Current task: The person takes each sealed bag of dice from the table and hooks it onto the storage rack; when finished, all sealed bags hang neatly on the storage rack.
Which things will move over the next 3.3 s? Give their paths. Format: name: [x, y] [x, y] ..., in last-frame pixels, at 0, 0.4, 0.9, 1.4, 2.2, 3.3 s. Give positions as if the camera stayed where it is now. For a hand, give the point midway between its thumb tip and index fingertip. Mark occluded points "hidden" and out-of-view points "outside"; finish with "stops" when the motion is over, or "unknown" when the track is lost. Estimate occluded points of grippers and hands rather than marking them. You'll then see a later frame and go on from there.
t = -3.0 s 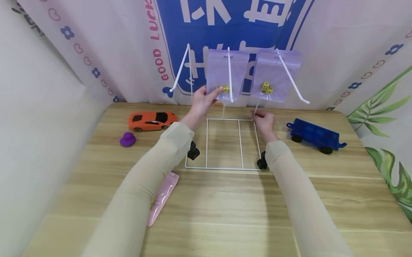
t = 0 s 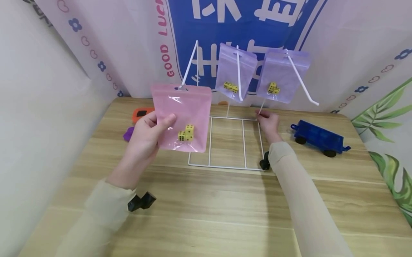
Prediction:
pink sealed bag of yellow dice: [183, 119] [182, 116] [185, 113] [189, 101] [194, 84] hidden
left hand: [172, 114] [171, 111] [174, 109] [178, 98] [183, 82] unknown

